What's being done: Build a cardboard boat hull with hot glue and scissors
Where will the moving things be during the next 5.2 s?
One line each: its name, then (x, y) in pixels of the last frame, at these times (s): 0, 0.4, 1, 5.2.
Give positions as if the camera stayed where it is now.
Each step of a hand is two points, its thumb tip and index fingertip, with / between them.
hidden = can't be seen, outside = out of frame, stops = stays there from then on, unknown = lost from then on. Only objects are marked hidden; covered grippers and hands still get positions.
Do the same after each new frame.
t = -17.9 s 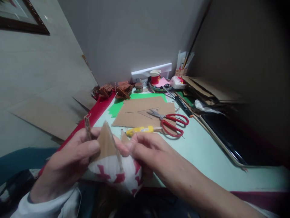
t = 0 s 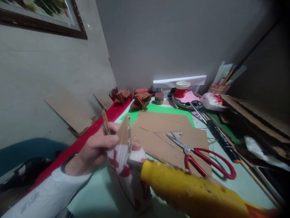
cardboard boat hull with white and red covering: (126, 167) (127, 166) (127, 167) (123, 174)
yellow hot glue gun: hidden (194, 192) (195, 192) (195, 163)
left hand: (117, 138)/(124, 139) (116, 138)/(122, 136) (114, 140)/(121, 138) (110, 161)/(118, 159)

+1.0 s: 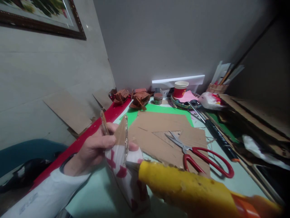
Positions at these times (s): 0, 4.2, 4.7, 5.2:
cardboard boat hull with white and red covering: (124, 167) (120, 173) (122, 175) (126, 179)
yellow hot glue gun: (190, 190) (192, 162) stops
left hand: (112, 140)/(118, 137) (107, 161)/(115, 159) (111, 164)/(113, 160) (121, 171)/(119, 168)
right hand: (184, 207)/(166, 179) (131, 142)/(137, 168) unknown

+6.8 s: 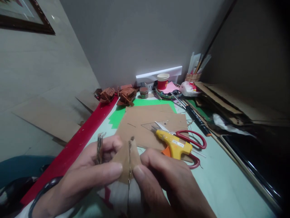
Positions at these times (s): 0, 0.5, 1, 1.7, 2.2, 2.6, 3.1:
cardboard boat hull with white and red covering: (122, 179) (122, 188) (122, 190) (127, 189) (129, 189) (130, 193) (130, 195)
left hand: (118, 167)/(122, 161) (121, 174)/(114, 179) (124, 170)/(120, 172) (129, 163)/(129, 167) (132, 164)/(129, 168) (134, 170)/(137, 140) (137, 165)/(143, 160)

